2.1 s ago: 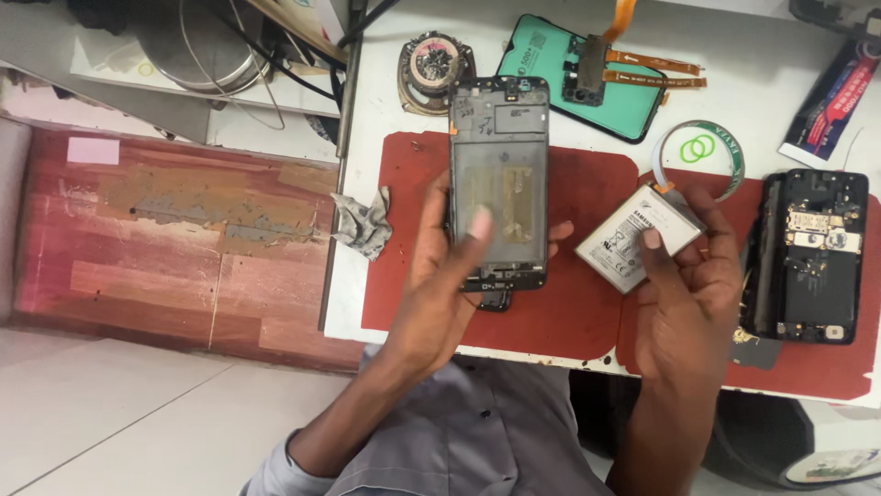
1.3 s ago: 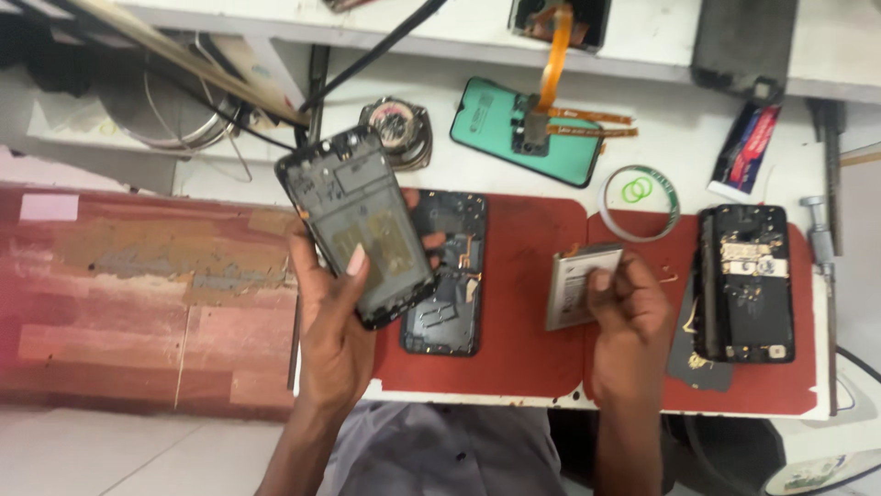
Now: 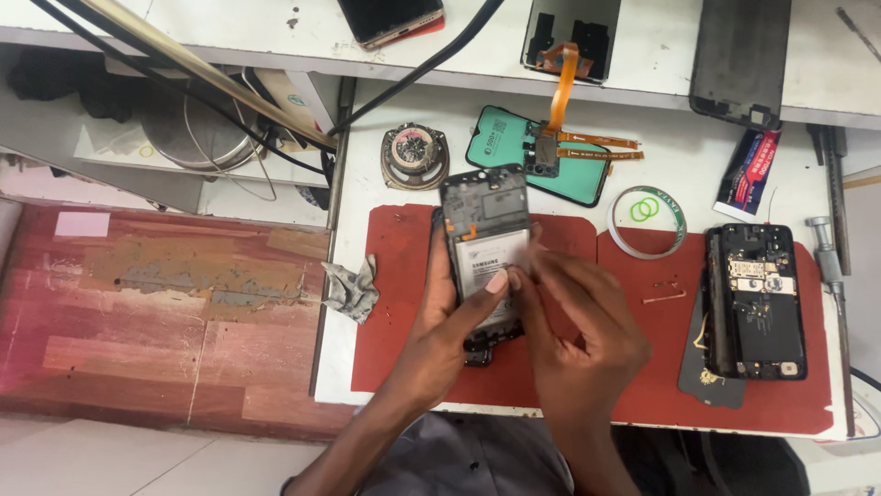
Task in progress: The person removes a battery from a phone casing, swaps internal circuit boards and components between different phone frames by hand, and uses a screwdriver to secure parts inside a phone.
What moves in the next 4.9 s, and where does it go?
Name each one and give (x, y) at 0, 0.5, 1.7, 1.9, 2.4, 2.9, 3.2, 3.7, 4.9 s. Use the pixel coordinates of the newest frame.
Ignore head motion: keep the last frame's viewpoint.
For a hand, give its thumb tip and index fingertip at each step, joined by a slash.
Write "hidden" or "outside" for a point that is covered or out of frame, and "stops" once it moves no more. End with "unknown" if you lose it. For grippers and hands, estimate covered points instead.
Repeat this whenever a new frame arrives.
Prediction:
black phone frame with yellowish glue patch: (489, 255) (502, 256) (426, 292) (435, 294) (472, 294) (501, 300) (501, 303) (488, 288) (469, 297)
silver Samsung battery: (493, 278) (503, 280) (433, 311) (439, 310) (474, 314) (500, 322) (496, 325) (489, 312) (464, 322)
motherboard with orange flex cables: (542, 149) (542, 149) (550, 143) (552, 148) (618, 192) (581, 263) (549, 259) (585, 249) (566, 249)
left hand: (498, 281)/(463, 205) (509, 279)/(498, 225) (447, 319)/(397, 232) (456, 316)/(425, 240) (486, 317)/(467, 243) (508, 326)/(477, 246) (506, 328)/(481, 251) (515, 343)/(478, 241) (480, 318)/(477, 272)
right hand: (524, 276)/(539, 251) (534, 292)/(546, 234) (549, 156)/(558, 117) (547, 166)/(560, 114) (644, 208)/(657, 180) (625, 282)/(632, 260) (583, 275)/(591, 252) (626, 261)/(623, 242) (613, 267)/(612, 245)

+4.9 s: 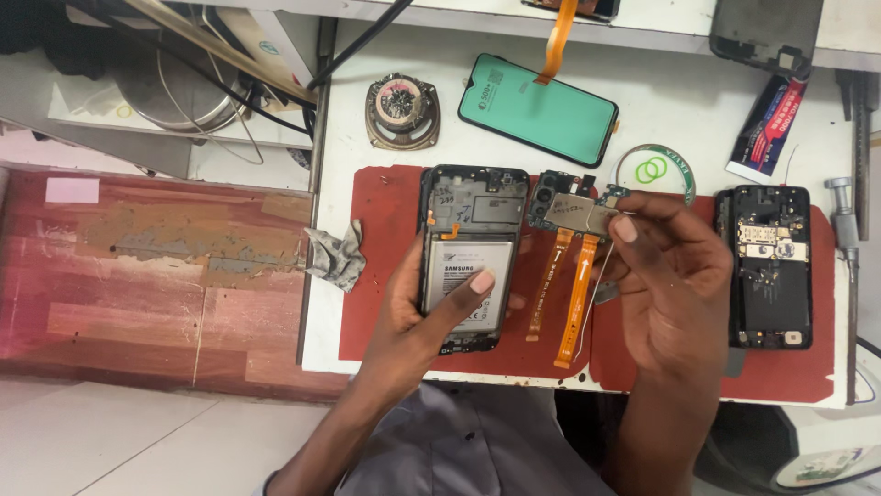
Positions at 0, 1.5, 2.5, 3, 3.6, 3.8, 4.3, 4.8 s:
black phone frame with yellowish glue patch: (472, 259) (498, 268) (493, 274) (491, 276) (513, 282) (501, 293) (466, 286) (438, 256)
silver Samsung battery: (467, 285) (487, 294) (483, 296) (483, 296) (505, 300) (497, 313) (465, 301) (443, 277)
motherboard with orange flex cables: (575, 208) (541, 227) (515, 215) (508, 214) (533, 223) (514, 230) (469, 224) (439, 197)
gray phone frame with two adhesive strips: (765, 34) (765, 34) (765, 34) (765, 34) (765, 34) (765, 34) (860, 10) (621, 184)
small blue circuit board: hidden hidden hidden hidden hidden hidden outside (628, 276)
left hand: (483, 280)/(480, 233) (507, 277)/(506, 227) (443, 251)/(478, 230) (474, 252)/(496, 228) (515, 263)/(528, 234) (499, 268)/(518, 234) (459, 263)/(480, 236) (429, 245)/(453, 218)
right hand: (625, 227)/(625, 204) (583, 242)/(585, 217) (559, 232)/(560, 209) (553, 235)/(558, 208) (575, 246)/(595, 217) (663, 172)/(738, 124) (877, 154)/outside (580, 288)/(607, 244)

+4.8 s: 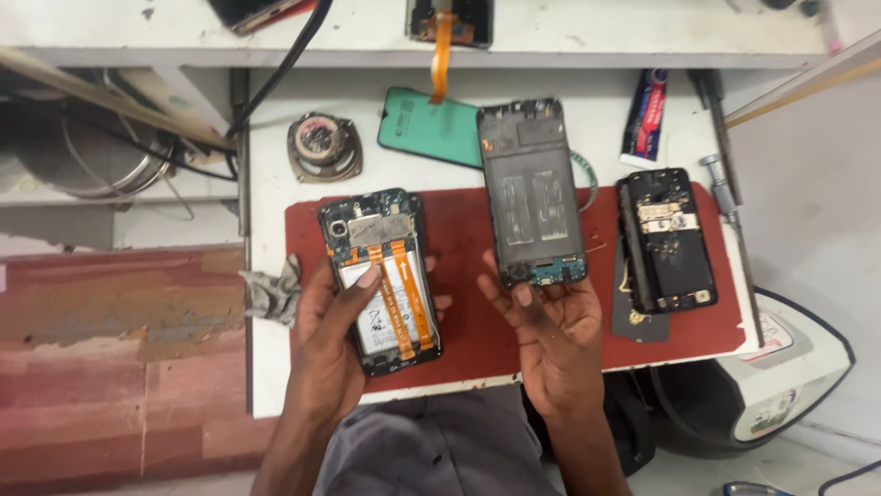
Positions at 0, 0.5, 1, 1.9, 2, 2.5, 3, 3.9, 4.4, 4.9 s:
black phone frame with yellowish glue patch: (380, 282) (382, 286) (417, 296) (445, 307) (440, 306) (442, 302) (453, 301) stops
silver Samsung battery: (387, 302) (389, 304) (418, 316) (442, 328) stops
motherboard with orange flex cables: (372, 226) (371, 230) (413, 242) (450, 254) (446, 256) (448, 254) (463, 251) stops
gray phone frame with two adhesive strips: (531, 190) (469, 225) (437, 196) stops
small blue circuit board: (548, 271) (487, 282) (482, 287) stops
left hand: (368, 273)/(390, 244) (366, 271)/(389, 245) (405, 281)/(424, 252) (425, 280)/(450, 256) (415, 273)/(447, 262) (428, 270)/(451, 257) (407, 272)/(452, 273) (406, 269)/(431, 268) stops
right hand: (518, 291)/(536, 247) (496, 324)/(514, 276) (587, 237)/(579, 220) (478, 250)/(477, 230) (472, 254)/(472, 235) (465, 257)/(463, 227) (476, 249)/(478, 210) stops

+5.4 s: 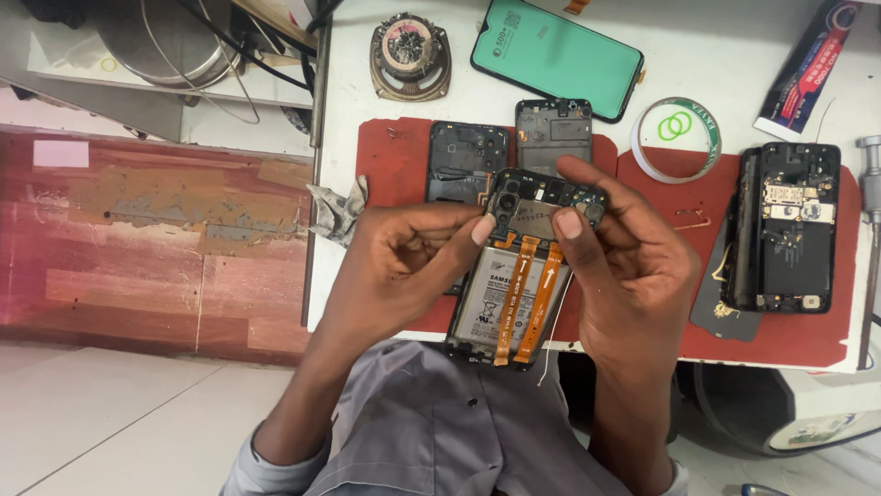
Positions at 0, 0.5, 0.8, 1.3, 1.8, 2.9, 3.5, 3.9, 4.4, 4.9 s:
black phone frame with yellowish glue patch: (523, 270) (526, 277) (522, 277) (531, 265) (531, 265) (656, 310) (664, 290) (631, 270) (612, 255) (524, 323)
silver Samsung battery: (511, 298) (514, 305) (511, 306) (519, 295) (521, 296) (635, 327) (642, 302) (606, 282) (556, 267) (523, 301)
motherboard with orange flex cables: (545, 214) (545, 218) (542, 219) (546, 215) (548, 216) (673, 254) (687, 235) (645, 211) (574, 198) (557, 218)
gray phone frame with two adhesive strips: (553, 136) (553, 136) (553, 136) (553, 136) (553, 136) (553, 136) (553, 192) (508, 191) (486, 221) (506, 203)
small blue circuit board: hidden hidden hidden hidden hidden (554, 260) (538, 265) (487, 294) (432, 315) (464, 305)
left hand: (483, 234)/(500, 233) (467, 223)/(495, 233) (479, 223)/(496, 242) (496, 233)/(507, 242) (499, 241)/(511, 258) (545, 244)/(540, 215) (535, 201)/(525, 90) (420, 178)/(371, 64) (403, 197)/(445, 157) (401, 159)/(477, 112)
right hand: (564, 217)/(577, 164) (564, 219)/(573, 167) (561, 218)/(568, 167) (513, 244)/(581, 137) (511, 244)/(559, 149) (675, 286)/(705, 220) (686, 267)/(723, 213) (644, 247)/(683, 191) (563, 225)/(603, 178) (616, 269)/(629, 245)

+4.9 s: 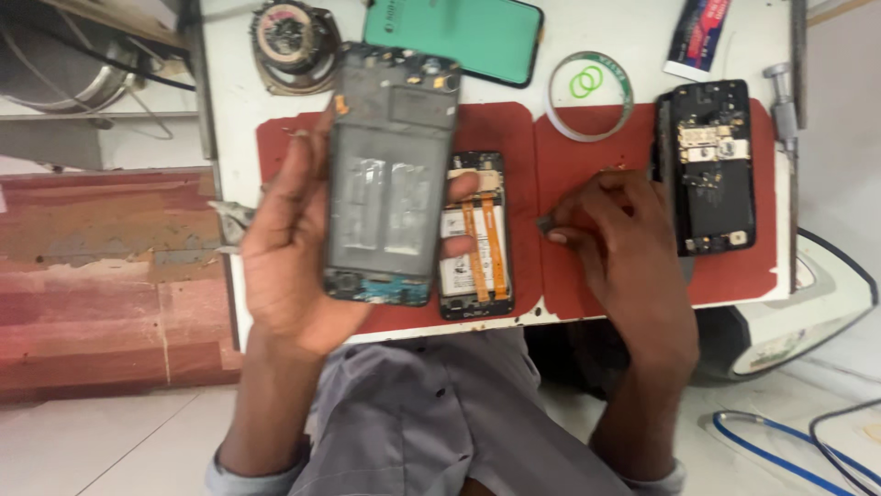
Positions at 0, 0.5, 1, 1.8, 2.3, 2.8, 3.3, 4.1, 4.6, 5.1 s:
gray phone frame with two adhesive strips: (391, 175) (395, 148) (353, 132) (265, 154) (254, 154) (262, 161) (235, 170) (241, 168) (253, 164) (257, 168)
small blue circuit board: (390, 291) (430, 284) (416, 259) (408, 224) (408, 222) (422, 235) (410, 232) (404, 231) (414, 238) (409, 233)
small dark pry blade: (546, 222) (544, 225) (541, 229) (475, 250) (475, 244) (489, 253) (477, 250) (470, 251) (482, 259) (480, 258)
left hand: (292, 148)/(370, 86) (290, 111)/(384, 24) (234, 110)/(358, 24) (347, 155)/(337, 103) (353, 165)/(342, 124) (379, 181)/(365, 140) (368, 182)/(350, 150) (353, 172)/(374, 134) (371, 180)/(399, 165) (365, 180)/(392, 165)
right hand: (558, 229)/(567, 202) (560, 223)/(561, 195) (543, 235)/(556, 217) (482, 246)/(482, 244) (478, 243)/(478, 230) (490, 248)/(492, 244) (482, 246)/(477, 238) (472, 246)/(474, 237) (489, 239)/(471, 239) (484, 234)/(472, 227)

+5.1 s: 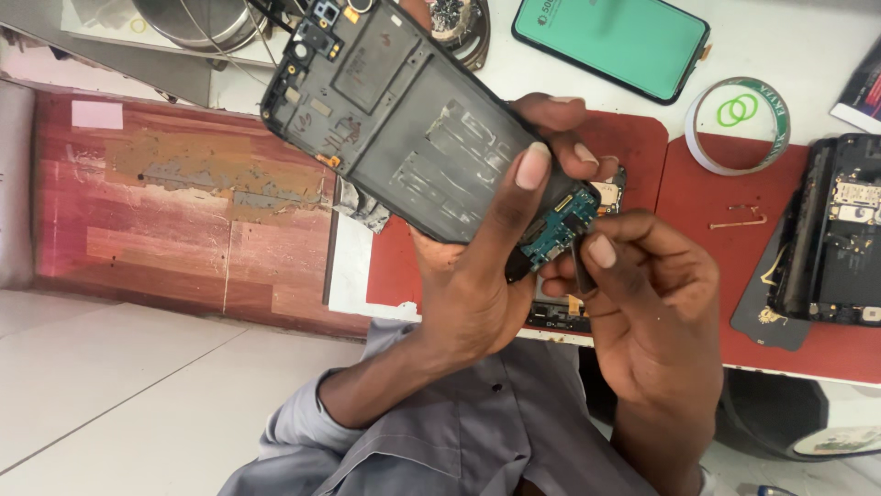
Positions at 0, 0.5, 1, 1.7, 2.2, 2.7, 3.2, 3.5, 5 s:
black phone frame with yellowish glue patch: (562, 303) (562, 303) (562, 303) (562, 303) (562, 303) (562, 303) (562, 303) (562, 303) (586, 248)
silver Samsung battery: (575, 255) (575, 255) (575, 255) (575, 255) (575, 255) (575, 255) (575, 255) (575, 255) (578, 277)
gray phone frame with two adhesive strips: (424, 132) (437, 185) (403, 133) (416, 157) (371, 177) (419, 188) stops
small blue circuit board: (560, 226) (579, 217) (639, 239) (697, 225) (672, 255) (644, 255) (667, 232) (654, 187) (654, 187)
small dark pry blade: (582, 265) hidden hidden (684, 251) hidden hidden hidden hidden hidden
left hand: (530, 165)/(555, 154) (547, 194)/(570, 174) (434, 153)/(466, 130) (455, 180)/(464, 151) (367, 177)/(322, 126) (409, 185)/(377, 134) (504, 324)/(515, 299) (541, 337)/(538, 307) (561, 252)/(559, 168)
right hand: (605, 242)/(589, 232) (576, 239)/(585, 213) (642, 249)/(671, 208) (701, 232)/(717, 217) (684, 251)/(695, 237) (668, 253)/(673, 245) (696, 231)/(696, 228) (683, 180)/(691, 171) (661, 196)/(665, 186)

